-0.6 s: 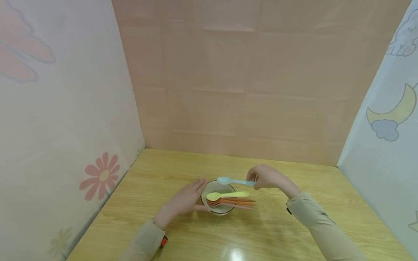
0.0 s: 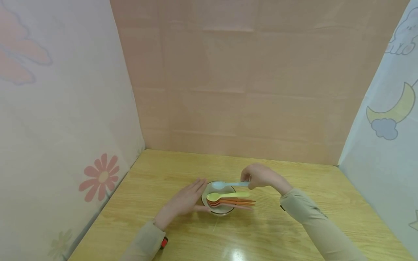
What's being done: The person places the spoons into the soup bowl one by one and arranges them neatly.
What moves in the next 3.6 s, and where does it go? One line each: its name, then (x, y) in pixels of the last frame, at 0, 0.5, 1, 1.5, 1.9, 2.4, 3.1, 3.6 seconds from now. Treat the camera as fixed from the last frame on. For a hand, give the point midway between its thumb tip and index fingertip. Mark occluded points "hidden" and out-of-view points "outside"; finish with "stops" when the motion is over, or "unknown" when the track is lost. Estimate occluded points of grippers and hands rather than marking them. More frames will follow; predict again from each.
light blue plastic spoon: (231, 184) (229, 187) (226, 191) stops
right hand: (251, 187) (249, 188) (246, 190) (245, 190) (243, 190) (242, 189) (254, 191) (265, 196)

